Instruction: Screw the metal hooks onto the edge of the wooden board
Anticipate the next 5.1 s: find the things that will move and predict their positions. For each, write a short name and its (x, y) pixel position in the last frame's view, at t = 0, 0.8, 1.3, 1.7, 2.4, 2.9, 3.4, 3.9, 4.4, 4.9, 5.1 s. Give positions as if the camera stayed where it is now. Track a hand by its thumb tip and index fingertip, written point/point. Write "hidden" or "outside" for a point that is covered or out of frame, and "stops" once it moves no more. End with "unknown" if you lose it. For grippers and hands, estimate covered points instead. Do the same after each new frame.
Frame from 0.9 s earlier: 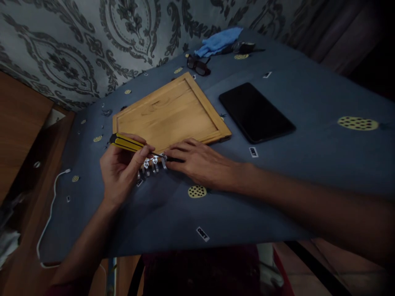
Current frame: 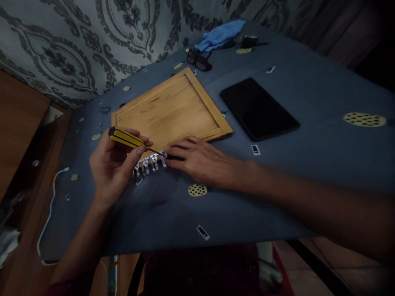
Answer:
yellow and black screwdriver: (131, 141) (116, 136) (128, 141) (129, 141) (131, 141) stops
left hand: (148, 146)/(139, 135) (133, 141)/(120, 128) (144, 145)/(134, 134) (146, 146)/(136, 135) (148, 145)/(144, 138) (150, 147)/(133, 133) (148, 143)/(138, 136) (149, 145)/(140, 131) (153, 141)/(142, 134) (153, 144)/(137, 135) (152, 146)/(137, 135)

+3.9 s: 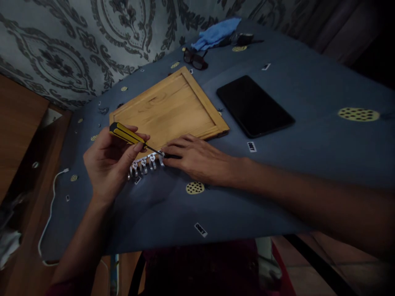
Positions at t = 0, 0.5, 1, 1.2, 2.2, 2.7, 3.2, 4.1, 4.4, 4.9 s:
yellow and black screwdriver: (131, 137) (128, 137) (130, 140) (129, 140) (123, 138) (120, 137) (125, 138) (125, 139) (114, 136) (124, 138)
left hand: (145, 144)/(136, 131) (149, 140)/(138, 133) (149, 143)/(133, 134) (148, 145)/(133, 134) (139, 141)/(126, 126) (138, 140)/(124, 128) (140, 141)/(128, 131) (139, 142)/(127, 131) (129, 136)/(115, 127) (138, 141)/(128, 129)

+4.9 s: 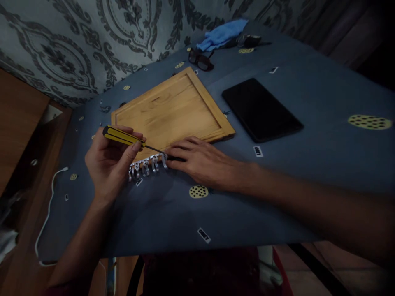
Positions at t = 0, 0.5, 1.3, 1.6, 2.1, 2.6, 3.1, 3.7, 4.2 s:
yellow and black screwdriver: (128, 139) (130, 138) (131, 140) (119, 139) (120, 140) (107, 138) (102, 132) (117, 131) (128, 137)
left hand: (142, 142)/(132, 130) (144, 142)/(135, 130) (141, 141)/(137, 134) (128, 139)/(123, 132) (128, 140)/(123, 133) (113, 136)/(107, 131) (100, 136)/(94, 130) (107, 133)/(96, 124) (115, 135)/(112, 137)
right hand: (178, 165)/(166, 165) (179, 166)/(166, 165) (180, 165)/(164, 165) (180, 165)/(165, 165) (182, 166)/(166, 167) (183, 160)/(164, 164) (183, 153)/(162, 151) (177, 153)/(159, 142) (178, 149)/(163, 143)

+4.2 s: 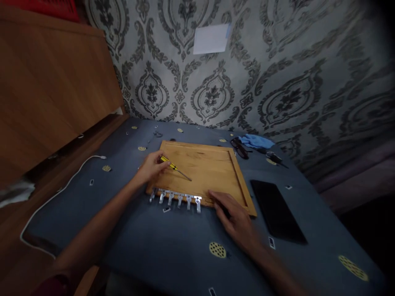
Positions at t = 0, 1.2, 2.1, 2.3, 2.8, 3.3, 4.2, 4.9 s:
yellow and black screwdriver: (172, 166) (185, 158) stops
left hand: (173, 163)/(167, 161) (152, 137)/(151, 134) (153, 143)/(152, 138) (150, 145)/(149, 140) (143, 153)/(141, 154) (143, 172)/(139, 169) (145, 179)/(144, 168) (145, 177)/(143, 166)
right hand: (216, 203)/(206, 192) (222, 198)/(215, 191) (222, 197)/(216, 190) (222, 197)/(216, 190) (221, 198)/(217, 192) (221, 198)/(217, 192) (221, 200)/(219, 194) (217, 199)/(217, 193)

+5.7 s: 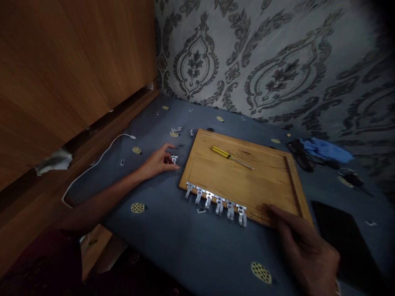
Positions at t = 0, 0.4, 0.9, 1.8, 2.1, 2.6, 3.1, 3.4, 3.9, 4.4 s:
silver metal hook: (191, 132) (191, 132) (190, 132) (198, 151) (226, 192) (237, 211) (213, 208) (196, 200) (191, 196) (238, 205)
left hand: (180, 169)/(176, 150) (178, 158)/(176, 152) (196, 134)/(194, 128) (201, 152)/(194, 148) (234, 198)/(224, 191) (252, 231)/(240, 228) (232, 232)/(211, 214) (207, 218)/(200, 198) (186, 198)/(188, 191) (173, 140)/(175, 141)
right hand: (274, 218)/(267, 209) (277, 220)/(268, 208) (281, 218)/(270, 208) (272, 218)/(261, 208) (245, 209)/(233, 209) (253, 236)/(252, 234) (226, 229)/(224, 234) (207, 219)/(205, 223) (198, 215)/(200, 215) (233, 223)/(225, 216)

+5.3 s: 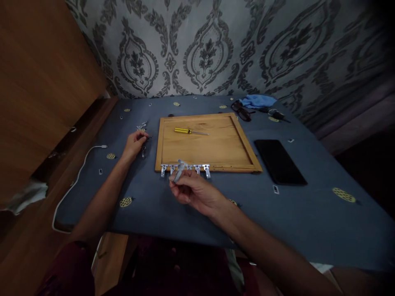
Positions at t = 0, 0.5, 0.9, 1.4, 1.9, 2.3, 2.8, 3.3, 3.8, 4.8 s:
silver metal hook: (180, 170) (177, 175) (179, 178) (180, 180) (192, 183) (201, 181) (227, 173) (222, 169) stops
left hand: (149, 132)/(148, 132) (176, 193)/(180, 164) (181, 196)/(181, 168) (181, 190)/(180, 174) (191, 191)/(189, 176) (202, 191)/(199, 174) (216, 184)/(210, 164) (212, 176)/(210, 160) (212, 174)/(210, 161) (216, 183)/(213, 164)
right hand: (171, 181)/(172, 185) (170, 186)/(173, 187) (172, 191)/(178, 192) (176, 192)/(180, 196) (194, 193)/(195, 196) (202, 192)/(201, 199) (226, 175)/(227, 185) (219, 172)/(222, 180) (219, 171)/(221, 180) (223, 170)/(223, 179)

